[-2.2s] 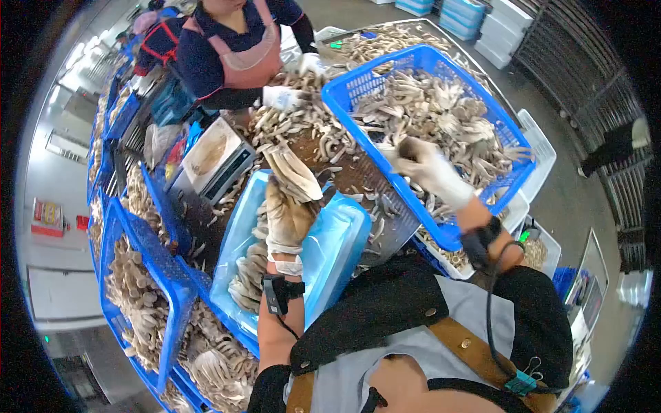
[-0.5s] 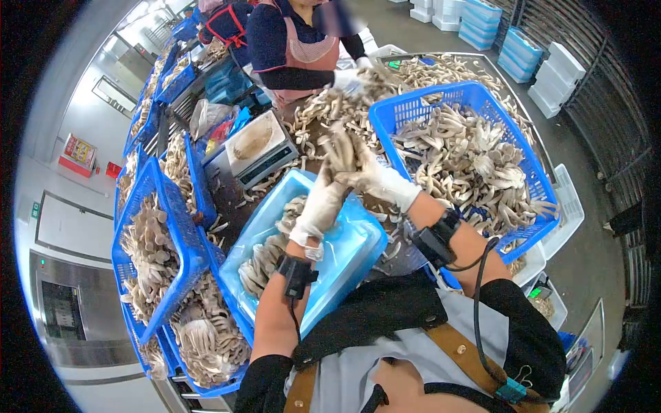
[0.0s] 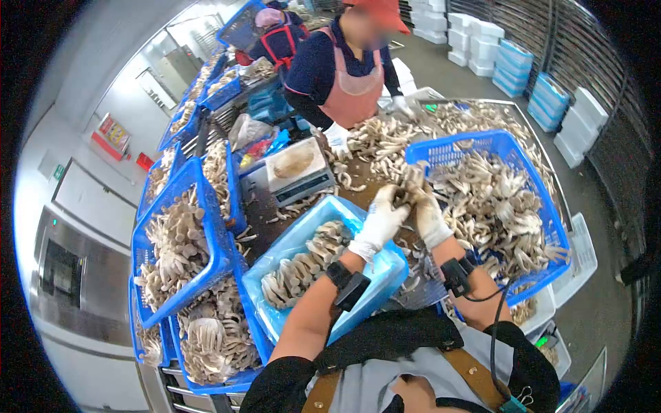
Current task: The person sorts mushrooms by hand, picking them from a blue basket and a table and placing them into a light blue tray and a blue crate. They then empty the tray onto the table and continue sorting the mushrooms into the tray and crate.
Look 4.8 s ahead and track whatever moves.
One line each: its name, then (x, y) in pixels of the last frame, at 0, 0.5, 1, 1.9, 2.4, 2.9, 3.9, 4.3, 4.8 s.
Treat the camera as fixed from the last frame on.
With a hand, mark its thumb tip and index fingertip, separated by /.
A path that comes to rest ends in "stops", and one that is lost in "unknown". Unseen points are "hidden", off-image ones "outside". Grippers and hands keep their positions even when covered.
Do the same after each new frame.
long-stemmed mushroom cluster: (411, 184) (431, 181) (329, 219) (331, 235) stops
small splayed mushroom cluster: hidden hidden hidden hidden hidden (476, 161) (444, 216) (454, 231) (489, 237)
left hand: (406, 206)/(401, 192) (398, 246)/(382, 214) (270, 315)/(262, 302) (303, 305)/(289, 267) (296, 300)/(278, 265) (279, 303)/(249, 280) (439, 230)/(441, 211) (452, 249)/(444, 220) (470, 229)/(462, 207)
right hand: (409, 188)/(412, 172) (418, 171)/(420, 162) (307, 249)/(305, 215) (377, 258)/(370, 237) (483, 226)/(485, 212) (477, 175)/(473, 149) (456, 235)/(463, 214) (456, 243)/(463, 224) (489, 237)/(490, 221)

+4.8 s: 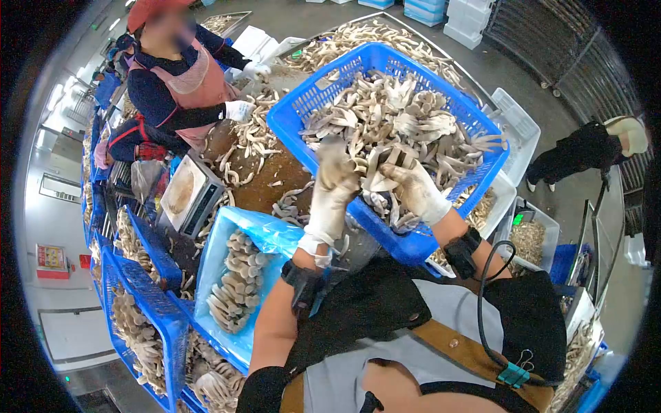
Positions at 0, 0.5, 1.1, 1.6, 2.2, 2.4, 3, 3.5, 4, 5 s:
light blue plastic-lined tray: (253, 284) (253, 284) (253, 284) (253, 284) (253, 284) (253, 284) (253, 284) (253, 284) (253, 284) (242, 260)
small splayed mushroom cluster: (386, 171) (321, 198) (280, 212) (284, 195) (285, 187) (281, 188) (317, 164) (499, 215) (308, 236) (302, 257)
left hand: (354, 177)/(337, 155) (286, 188)/(281, 173) (265, 219)/(264, 197) (261, 197)/(261, 190) (258, 213)/(265, 189) (242, 202)/(256, 189) (255, 189)/(259, 194) (278, 220)/(254, 193) (249, 364)/(236, 363) (234, 347)/(240, 338)
right hand: (386, 172)/(380, 153) (321, 197)/(317, 193) (275, 209)/(261, 196) (280, 179)/(275, 173) (289, 172)/(267, 168) (288, 166)/(266, 164) (327, 149)/(301, 142) (506, 223)/(506, 221) (312, 230)/(305, 224) (294, 253)/(297, 243)

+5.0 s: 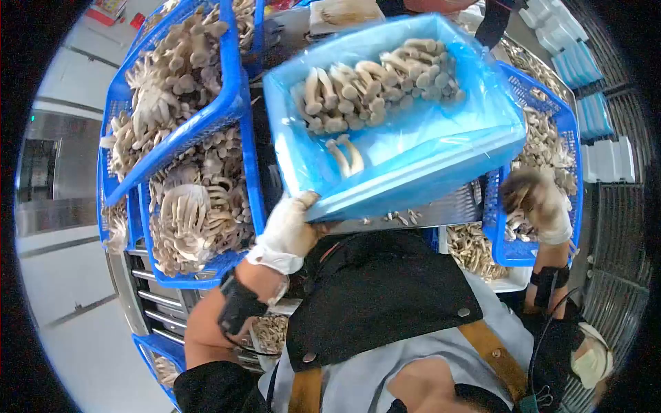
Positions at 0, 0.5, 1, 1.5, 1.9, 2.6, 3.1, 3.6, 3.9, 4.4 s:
light blue plastic-lined tray: (393, 119) (407, 71) (347, 25) (315, 34) (322, 31) (388, 59) (421, 77) (385, 138) (376, 135) (380, 150)
loose mushroom scraps: (398, 218) (351, 203) (295, 154) hidden hidden hidden (451, 154) (451, 131) (451, 91) (465, 90)
left hand: (312, 187)/(320, 183) (220, 74)/(257, 66) (176, 35)/(221, 24) (169, 58)/(200, 51) (182, 62)/(202, 57) (223, 89)/(252, 77) (292, 112)/(315, 110) (293, 234)/(289, 224) (292, 233)/(286, 227) (298, 221)/(294, 215)
right hand: (535, 185)/(514, 173) (370, 228)/(362, 225) (335, 196)/(336, 193) (278, 186)/(271, 182) (378, 95)/(377, 91) (361, 140)/(360, 141) (450, 156)/(461, 145) (446, 145)/(464, 142) (449, 102)/(462, 93) (464, 101)/(466, 103)

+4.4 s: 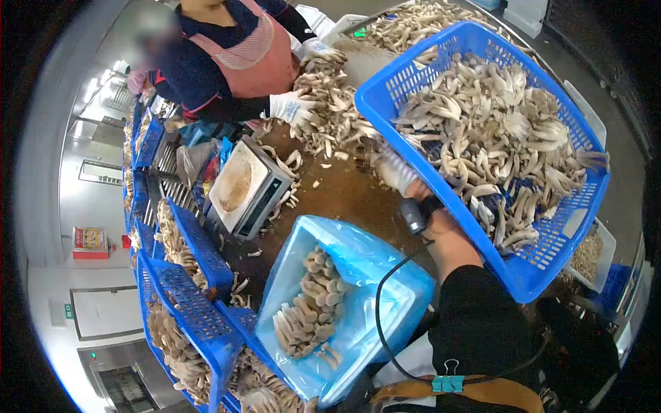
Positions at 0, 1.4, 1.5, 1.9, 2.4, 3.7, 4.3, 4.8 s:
light blue plastic-lined tray: (339, 308) (309, 255) stops
large fan-shaped mushroom cluster: hidden (551, 120) (551, 116) (550, 120) (550, 152) (406, 286) (421, 261) (393, 260)
left hand: (319, 398)/(318, 390) (307, 357)/(286, 344) (299, 362)/(279, 359) (292, 349)/(279, 347) (329, 325)/(307, 304) (417, 321)/(378, 285) (426, 302)/(402, 271) (413, 296)/(398, 275)
right hand: (374, 167)/(380, 160) (564, 147)/(554, 130) (567, 143)/(555, 129) (562, 153)/(548, 133) (569, 168)/(552, 154) (437, 322)/(393, 265) (460, 279)/(426, 224) (419, 276)/(392, 230)

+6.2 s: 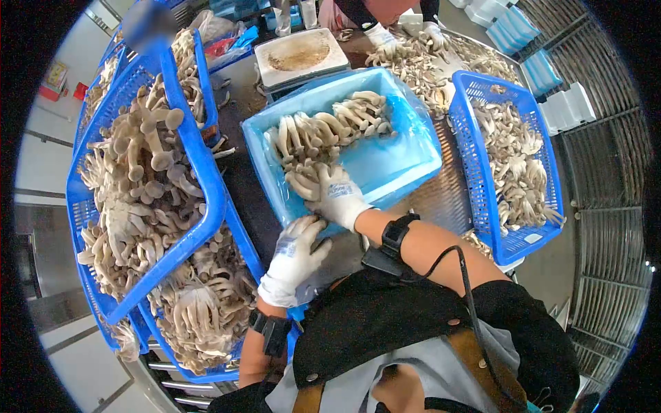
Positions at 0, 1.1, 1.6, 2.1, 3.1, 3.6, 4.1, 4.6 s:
thick beige mushroom cluster: hidden hidden (565, 180) (541, 167) (544, 158) (511, 149) (488, 165) (525, 165)
left hand: (324, 242)/(319, 221) (322, 201)/(328, 196) (341, 193)/(343, 188) (444, 199)/(445, 180) (513, 159)/(507, 150) (472, 151)/(469, 141) (451, 175)/(448, 160) (505, 183)/(475, 142)
right hand: (312, 207)/(308, 169) (369, 224)/(359, 202) (523, 167)/(523, 153) (537, 178)/(537, 175) (510, 184)/(527, 164) (494, 184)/(503, 163) (491, 173)/(487, 159) (490, 190)/(491, 148)

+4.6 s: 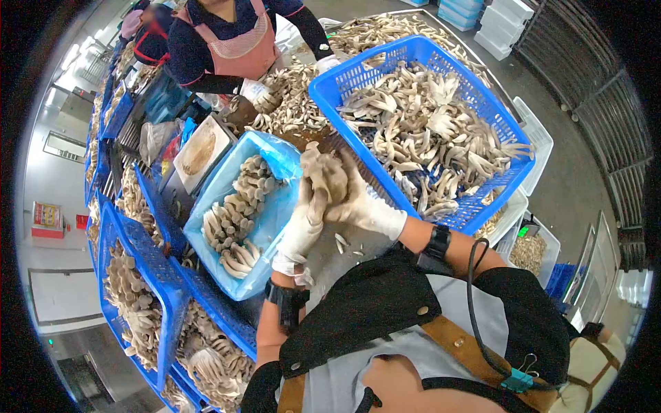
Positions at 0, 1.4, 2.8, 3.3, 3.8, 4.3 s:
thick beige mushroom cluster: (324, 173) (296, 206) (246, 233) (257, 239) (238, 251) (248, 239)
left hand: (328, 199)/(306, 166) (308, 219)/(280, 196) (214, 287)/(213, 276) (209, 277)/(207, 264) (228, 267)/(221, 253) (267, 239)/(269, 235)
right hand: (326, 211)/(338, 153) (313, 209)/(312, 172) (253, 240)/(242, 222) (258, 239)/(270, 235) (258, 254)/(258, 246) (275, 258)/(272, 246)

